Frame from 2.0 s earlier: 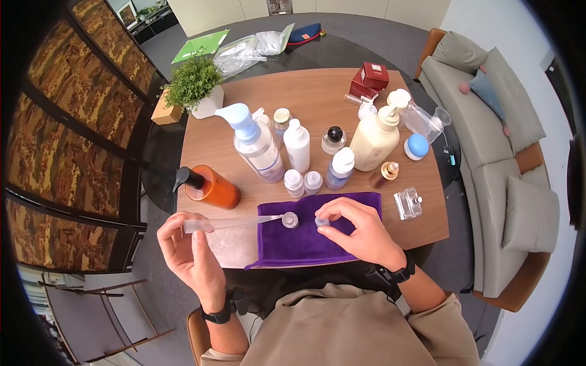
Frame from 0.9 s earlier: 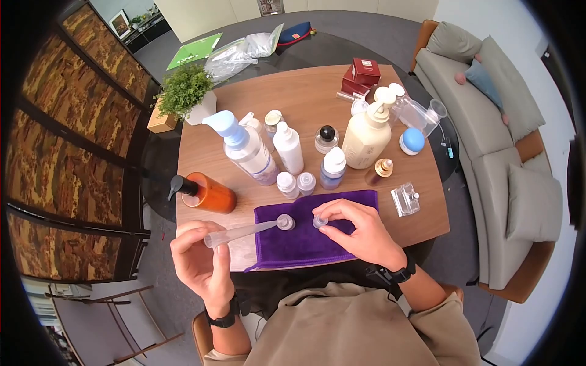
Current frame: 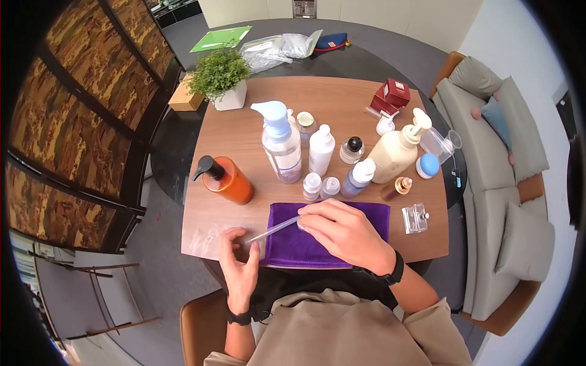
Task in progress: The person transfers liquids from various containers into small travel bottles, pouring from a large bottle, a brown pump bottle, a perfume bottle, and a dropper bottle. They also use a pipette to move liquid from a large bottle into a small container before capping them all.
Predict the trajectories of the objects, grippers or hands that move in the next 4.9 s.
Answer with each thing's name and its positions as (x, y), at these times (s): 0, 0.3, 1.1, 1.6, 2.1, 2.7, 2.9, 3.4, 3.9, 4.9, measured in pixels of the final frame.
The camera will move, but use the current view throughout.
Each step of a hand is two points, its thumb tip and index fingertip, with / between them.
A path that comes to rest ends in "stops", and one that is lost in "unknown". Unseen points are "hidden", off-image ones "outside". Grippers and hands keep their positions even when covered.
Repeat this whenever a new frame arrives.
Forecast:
small clear travel bottle: (302, 223) (302, 223) (318, 232) (322, 239) (325, 238) (337, 240) (332, 245) (356, 223) (357, 223) (344, 238)
small translucent bottle cap: (302, 222) (298, 224) hidden hidden (336, 235) (349, 241) (339, 248) (376, 218) (378, 225) (355, 230)
left hand: (258, 248)/(243, 233) (306, 246)/(293, 214) (328, 248)/(323, 230) (332, 252)/(331, 233) (334, 248)/(331, 227) (332, 250)/(332, 225) (331, 256)/(332, 231) (316, 271)/(313, 248) (314, 269)/(314, 246) (314, 263)/(313, 247)
right hand: (310, 230)/(305, 221) (310, 234)/(299, 222) (330, 252)/(339, 227) (340, 254)/(348, 230) (338, 246)/(351, 233) (332, 255)/(337, 229) (328, 255)/(326, 234) (347, 237)/(347, 217) (357, 230)/(365, 205) (342, 242)/(337, 219)

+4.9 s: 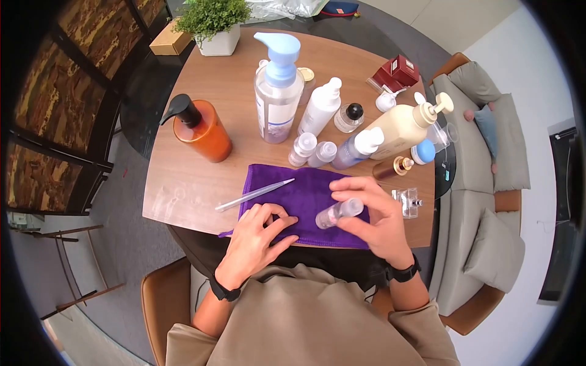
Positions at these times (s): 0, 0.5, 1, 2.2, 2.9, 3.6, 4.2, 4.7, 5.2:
clear plastic pipette: (255, 194) (256, 193) (228, 185) (225, 179) stops
small clear travel bottle: (335, 215) (334, 199) (330, 216) (315, 210) (289, 201) (292, 209) (295, 211) (289, 208) (291, 209)
small translucent bottle cap: (353, 208) (342, 214) (343, 219) (319, 205) (280, 191) (277, 212) (289, 213) (283, 211) (271, 209)
purple cloth: (309, 205) (309, 205) (309, 205) (330, 193) (331, 202) (329, 199) (338, 191) (333, 193) (323, 206)
left hand: (294, 240)/(296, 221) (250, 220)/(246, 204) (226, 208)/(220, 191) (307, 231)/(305, 206) (303, 216)/(283, 190) (291, 220)/(279, 201) (295, 222)/(300, 204) (287, 220)/(294, 203) (273, 219)/(281, 202)
right hand: (334, 220)/(334, 192) (331, 227)/(330, 200) (329, 232)/(327, 210) (319, 221)/(313, 193) (309, 237)/(311, 217) (306, 226)/(306, 217) (309, 214)/(313, 207) (310, 210)/(319, 207) (318, 213)/(324, 207)

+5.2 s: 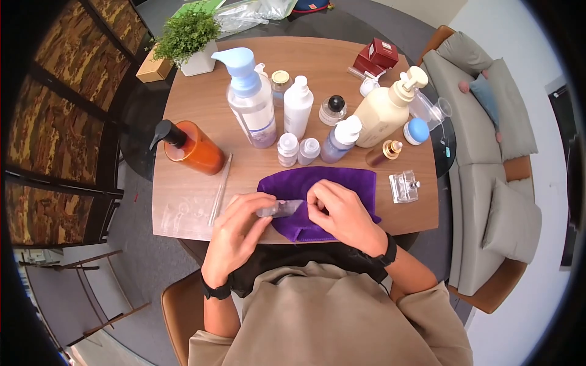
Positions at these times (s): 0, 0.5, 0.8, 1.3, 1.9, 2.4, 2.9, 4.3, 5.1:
small clear travel bottle: (282, 209) (249, 208) (234, 208) (231, 207) (289, 228) (302, 234) (311, 229) (345, 184) (351, 187)
small translucent bottle cap: (264, 211) (223, 215) (208, 216) (206, 214) (271, 224) (324, 229) hidden (357, 193) (367, 177)
purple cloth: (311, 201) (315, 194) (312, 196) (306, 202) (298, 206) (298, 206) (298, 206) (296, 206) (304, 207)
left hand: (267, 221)/(271, 204) (228, 223)/(225, 205) (215, 224)/(208, 205) (212, 222)/(207, 203) (280, 244)/(268, 202) (306, 251)/(304, 227) (310, 244)/(306, 223) (244, 189)/(238, 175) (252, 221)/(259, 192)
right hand: (312, 209)/(316, 202) (297, 235)/(279, 225) (274, 236)/(279, 224) (273, 242)/(263, 230) (292, 242)/(284, 208) (318, 237)/(315, 211) (319, 218)/(345, 216) (338, 206)/(339, 177) (342, 205)/(340, 175)

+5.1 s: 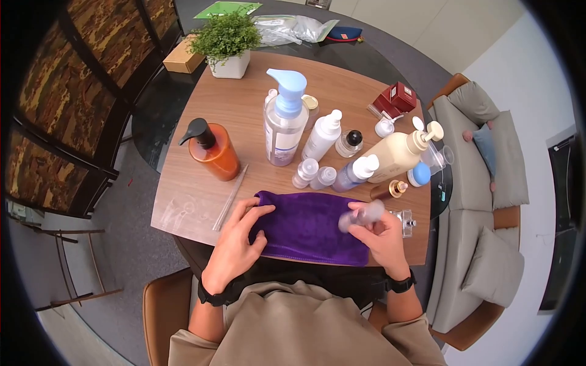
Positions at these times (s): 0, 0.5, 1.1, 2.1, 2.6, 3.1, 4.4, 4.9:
small clear travel bottle: (357, 217) (359, 217) (334, 231) (274, 179) (280, 179) stops
small translucent bottle cap: (374, 210) (373, 225) (338, 247) (279, 173) stops
left hand: (259, 233)/(272, 207) (264, 242)/(267, 220) (307, 257)/(307, 218) (285, 191)/(278, 171) (333, 294)/(341, 267) (322, 295)/(331, 283) (281, 253)/(277, 254) (276, 248)/(273, 252)
right hand: (347, 232)/(350, 205) (348, 232)/(351, 204) (326, 244)/(327, 216) (352, 256)/(362, 228) (331, 278)/(340, 237) (330, 284)/(326, 269) (360, 272)/(354, 264) (377, 278)/(375, 270)

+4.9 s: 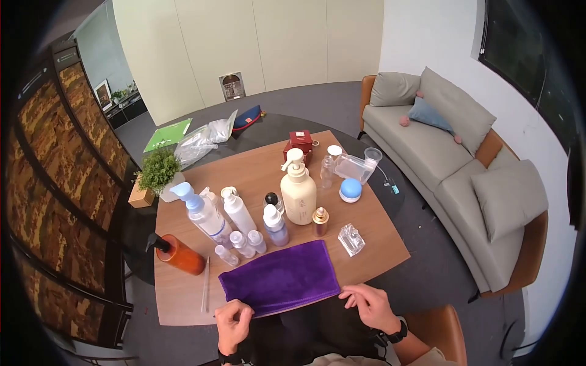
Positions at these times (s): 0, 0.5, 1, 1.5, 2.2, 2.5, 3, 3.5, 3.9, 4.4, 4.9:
amber bottle with black pump: (179, 254) (179, 254) (168, 258) (276, 303) (291, 301) (281, 291) (286, 293) (285, 294) (286, 297) (288, 311) (287, 304)
left hand: (248, 307)/(249, 312) (195, 289)/(176, 282) (181, 263)/(158, 251) (296, 313)/(262, 286) (306, 319)/(291, 284) (296, 303)/(264, 280) (305, 310)/(276, 282) (303, 310)/(275, 285) (303, 310)/(275, 282) (306, 332)/(296, 294) (302, 324)/(283, 290)
right hand: (354, 295)/(343, 289) (331, 299)/(331, 290) (312, 300)/(302, 291) (267, 304)/(276, 285) (278, 290)/(286, 270) (267, 286)/(294, 279) (269, 277)/(299, 272) (272, 276)/(295, 273) (273, 285)/(301, 283) (270, 301)/(294, 295) (282, 287)/(301, 279)

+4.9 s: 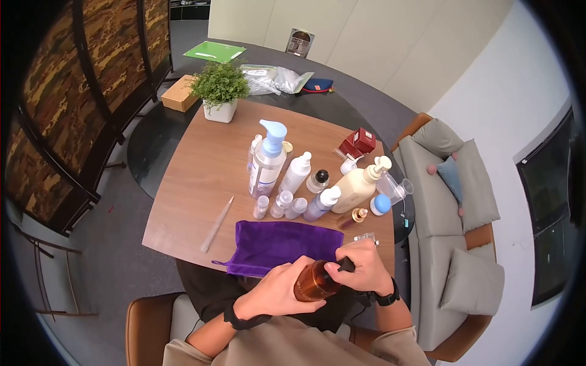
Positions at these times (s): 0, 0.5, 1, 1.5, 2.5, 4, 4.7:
amber bottle with black pump: (316, 282) (318, 289) (210, 217) (215, 167) stops
large clear bottle with blue pump: (266, 166) (266, 166) (266, 166) (266, 166) (267, 161) (312, 270) (317, 304)
left hand: (324, 304)/(318, 268) (323, 314)/(324, 283) (237, 234)/(214, 202) (229, 176)/(214, 153) (279, 170)/(255, 136) (315, 283)/(308, 253) (319, 330)/(335, 292)
right hand: (326, 267)/(344, 266) (327, 270)/(344, 268) (323, 263)/(327, 255) (328, 261)/(328, 253) (329, 276)/(327, 270) (303, 275)/(333, 257) (321, 315)/(330, 294)

